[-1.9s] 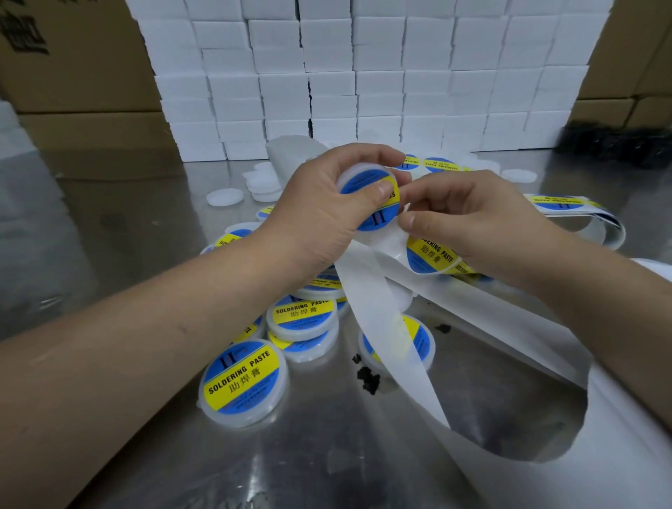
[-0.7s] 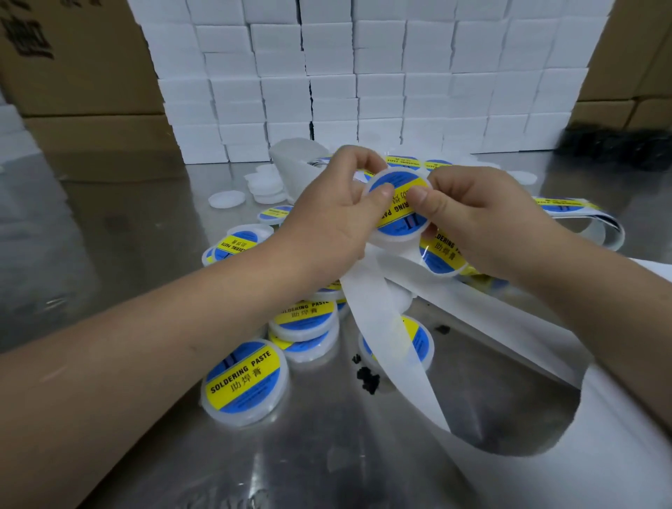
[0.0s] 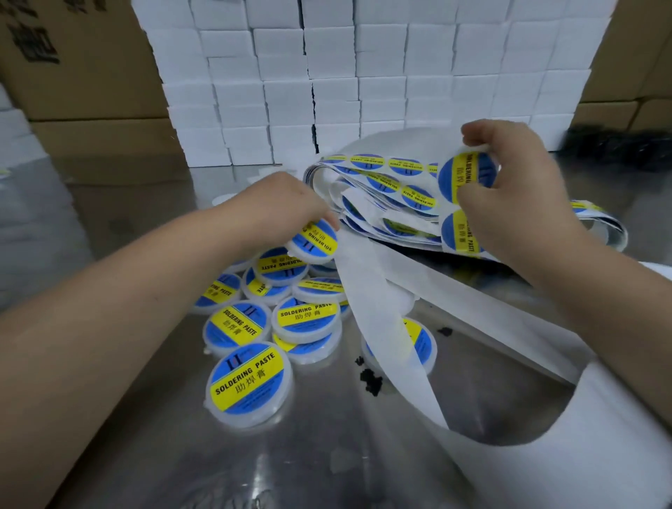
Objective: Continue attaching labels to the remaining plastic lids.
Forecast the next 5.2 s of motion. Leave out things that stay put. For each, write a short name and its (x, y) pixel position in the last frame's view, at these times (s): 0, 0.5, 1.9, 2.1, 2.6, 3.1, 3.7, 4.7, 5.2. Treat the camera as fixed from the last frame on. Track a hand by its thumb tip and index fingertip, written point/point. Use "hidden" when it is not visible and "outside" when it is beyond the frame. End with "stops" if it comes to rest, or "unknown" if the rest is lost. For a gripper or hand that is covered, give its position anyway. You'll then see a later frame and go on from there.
white plastic lid with blue and yellow label: (313, 240) (302, 261) stops
long backing strip of round labels: (465, 205) (449, 198) (428, 197) (428, 198) (424, 198) (423, 208) (416, 209) (439, 199) (439, 223)
round blue and yellow sticker: (467, 177) (446, 170) (413, 151) (418, 148) (416, 149) (410, 161) (401, 164) (363, 129) (394, 179)
round blue and yellow sticker: (463, 232) (453, 221) (428, 198) (428, 199) (424, 198) (423, 208) (416, 209) (439, 199) (439, 223)
round blue and yellow sticker: hidden hidden (444, 241) (445, 242) (438, 242) (439, 250) (440, 244) (449, 242) (452, 259)
left hand: (331, 209)/(338, 228) (257, 174)/(270, 178) (301, 179)/(298, 171) (314, 202)/(314, 189) (313, 192)/(316, 189) (288, 130)/(287, 137) (375, 154)/(401, 153) (342, 115)/(337, 151) (378, 165)/(354, 165)
right hand: (476, 178)/(458, 120) (455, 162)/(481, 119) (437, 177)/(443, 133) (434, 176)/(452, 145) (433, 173)/(435, 193) (435, 172)/(429, 192) (421, 183)/(409, 197) (452, 170)/(468, 116) (434, 161)/(415, 209)

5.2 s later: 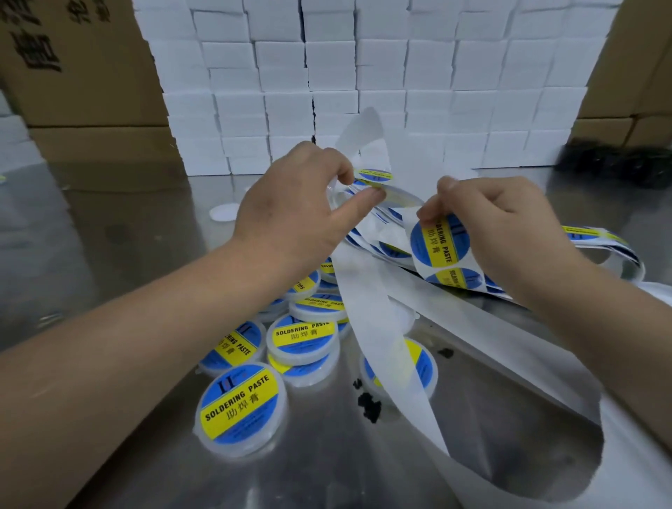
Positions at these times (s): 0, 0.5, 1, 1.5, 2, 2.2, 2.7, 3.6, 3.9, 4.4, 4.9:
round white plastic lid: hidden (335, 199) (318, 170) (356, 195) (368, 204) (367, 206) (368, 208) (391, 198) (404, 215) (381, 213) (284, 252)
long backing strip of round labels: (440, 240) (439, 241) (440, 242) (431, 258) (431, 264) (430, 265) (431, 266) (438, 261) (437, 267) (446, 260) (443, 244)
round blue and yellow sticker: (395, 195) (397, 202) (401, 193) (378, 207) (373, 209) (371, 209) (370, 211) (392, 198) (405, 215) (382, 213) (285, 249)
round blue and yellow sticker: (440, 240) (439, 241) (440, 242) (431, 258) (431, 264) (430, 265) (431, 266) (438, 261) (437, 267) (446, 260) (443, 244)
round blue and yellow sticker: (454, 278) (455, 277) (456, 279) (456, 285) hidden hidden hidden hidden hidden (472, 292) (463, 283)
left hand: (379, 180)/(354, 180) (381, 214)/(350, 176) (323, 156)/(340, 130) (353, 160)/(387, 153) (385, 188)/(398, 166) (388, 194)/(399, 167) (386, 197)/(401, 170) (399, 194)/(406, 171) (407, 207)/(428, 179) (378, 199)/(389, 195) (292, 218)/(299, 229)
right hand: (435, 178)/(416, 226) (415, 191)/(414, 209) (418, 195)/(419, 215) (396, 222)/(392, 225) (394, 229)/(386, 229) (392, 232)/(386, 236) (393, 232)/(387, 237) (416, 188)/(417, 242) (406, 198)/(406, 231) (436, 179)/(422, 232) (437, 211)/(417, 205)

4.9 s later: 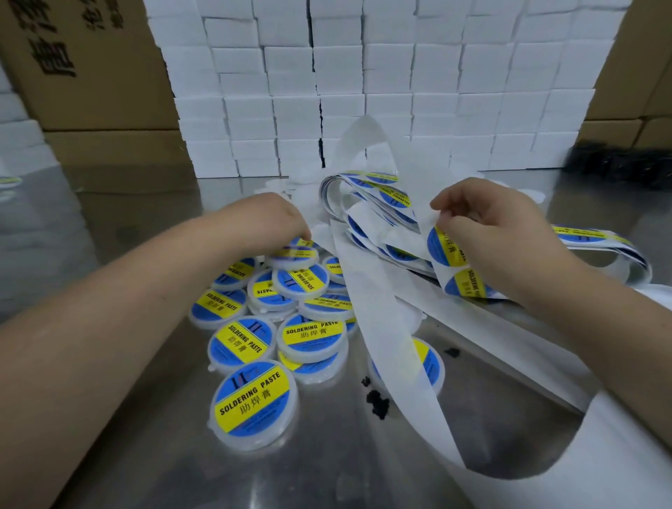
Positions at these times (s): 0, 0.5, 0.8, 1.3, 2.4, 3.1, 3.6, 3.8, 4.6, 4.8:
long backing strip of round labels: (449, 246) (442, 206) (440, 204) (429, 216) (421, 243) (425, 246) (424, 250) (424, 250) (442, 244) (446, 240)
round blue and yellow sticker: (449, 246) (442, 206) (440, 204) (429, 216) (411, 210) (409, 218) (408, 227) (411, 218) (414, 188) (416, 187)
round blue and yellow sticker: (469, 284) (445, 252) (444, 249) (439, 260) (421, 254) (425, 253) (423, 257) (423, 255) (442, 245) (446, 240)
left hand: (300, 219)/(307, 230) (285, 196)/(301, 188) (338, 222)/(312, 215) (290, 171)/(294, 169) (420, 222)/(409, 192) (425, 223)/(414, 208) (426, 230)/(412, 223) (403, 203)/(396, 213) (390, 173)/(372, 192) (392, 175)/(371, 184)
right hand: (444, 213)/(424, 207) (446, 215)/(438, 152) (442, 200)/(471, 143) (437, 202)/(450, 202) (424, 233)/(410, 190) (428, 222)/(427, 222) (426, 228)/(423, 218) (432, 221)/(423, 212) (463, 209)/(430, 223) (455, 200)/(433, 209)

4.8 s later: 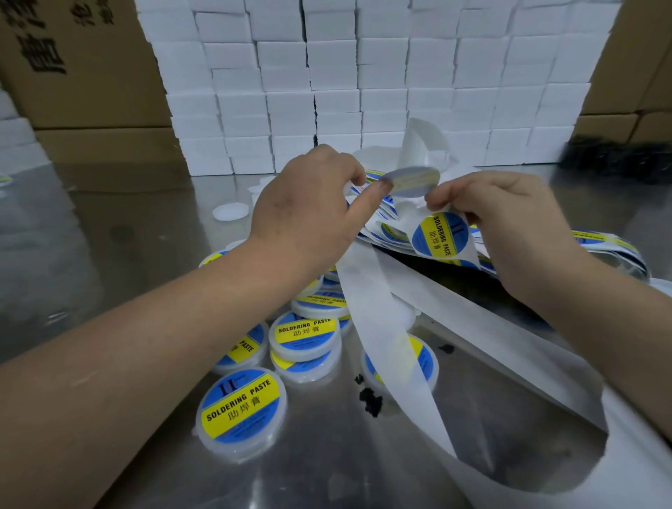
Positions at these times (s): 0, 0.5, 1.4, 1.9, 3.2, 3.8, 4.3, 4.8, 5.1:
round white plastic lid: hidden hidden (347, 176) (367, 190) (353, 178) (364, 186) (297, 227) (338, 248) (338, 248)
long backing strip of round labels: (440, 235) (439, 242) (436, 248) (433, 255) (446, 255) (436, 253) (437, 251) (420, 239) (417, 228)
round blue and yellow sticker: (410, 182) (406, 196) (392, 207) (384, 198) (353, 179) (366, 187) (298, 226) (338, 247) (338, 247)
round blue and yellow sticker: (440, 235) (439, 242) (436, 248) (433, 255) (446, 255) (436, 253) (437, 251) (420, 239) (417, 228)
left hand: (384, 170)/(364, 179) (389, 198)/(354, 169) (334, 177)/(348, 151) (347, 178)/(382, 151) (355, 156)/(366, 129) (371, 158)/(392, 158) (317, 173)/(322, 216) (281, 186)/(297, 179) (313, 216)/(308, 180)
right hand: (449, 195)/(426, 204) (424, 191)/(422, 207) (409, 206)/(406, 213) (405, 219)/(396, 208) (423, 184)/(421, 220) (403, 194)/(405, 227) (423, 211)/(406, 197) (431, 228)/(423, 150) (428, 214)/(446, 156)

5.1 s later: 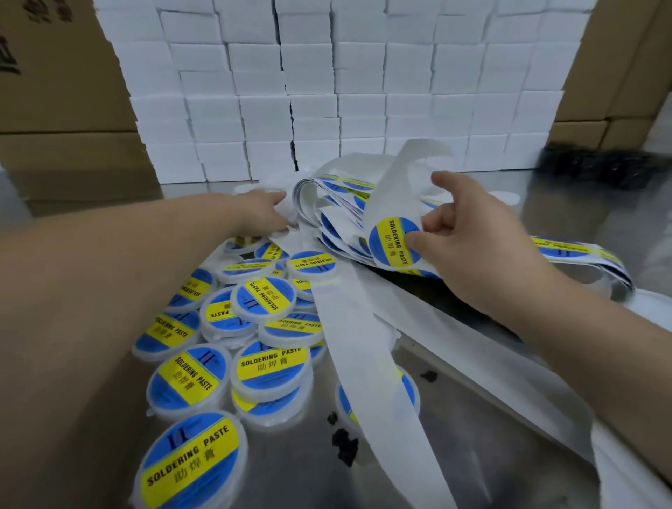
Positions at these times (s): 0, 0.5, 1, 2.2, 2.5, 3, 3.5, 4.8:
long backing strip of round labels: (396, 241) (404, 219) (385, 227) (398, 235) (405, 255) (386, 255) (407, 227) (405, 247)
round blue and yellow sticker: (396, 241) (404, 219) (385, 227) (388, 198) (382, 222) (384, 223) (366, 162) (389, 207)
left hand: (289, 226)/(284, 189) (261, 188)/(263, 184) (285, 224)/(280, 197) (379, 220)/(383, 196) (408, 233)/(400, 199) (384, 210)/(368, 181) (340, 149)/(289, 209) (361, 207)/(307, 195)
right hand: (407, 226)/(425, 165) (419, 204)/(422, 231) (397, 244)/(397, 236) (403, 213)/(405, 177) (390, 231)/(406, 203) (393, 237)/(383, 194) (438, 209)/(399, 186) (402, 202)/(407, 234)

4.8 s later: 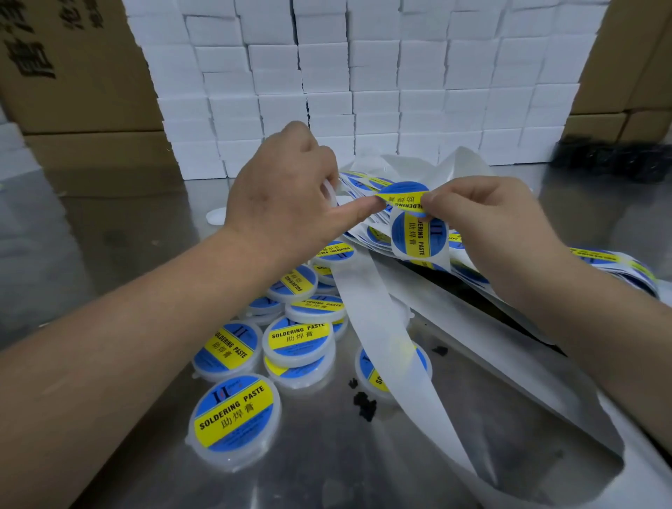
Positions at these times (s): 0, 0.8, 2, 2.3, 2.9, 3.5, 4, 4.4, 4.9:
round white plastic lid: (329, 192) (341, 181) (370, 206) (370, 209) (373, 195) (395, 224) (345, 230) (308, 280) (308, 280)
long backing strip of round labels: (419, 234) (411, 248) (405, 260) (403, 261) (415, 266) (413, 269) (419, 256) (419, 251) (416, 229)
round blue and yellow sticker: (404, 197) (386, 202) (374, 210) (373, 212) (374, 197) (396, 223) (346, 229) (309, 278) (309, 278)
left hand: (378, 198)/(329, 187) (333, 154)/(353, 138) (387, 197)/(400, 169) (385, 197)/(401, 172) (387, 176)/(406, 147) (392, 173)/(399, 210) (352, 155)/(365, 213) (316, 186)/(318, 196) (295, 205)/(295, 180)
right hand: (417, 192)/(420, 222) (401, 201)/(401, 226) (389, 222)/(379, 225) (388, 225)/(377, 228) (399, 200)/(397, 245) (399, 199)/(407, 251) (428, 176)/(420, 243) (423, 182)/(418, 237) (416, 233)/(396, 207)

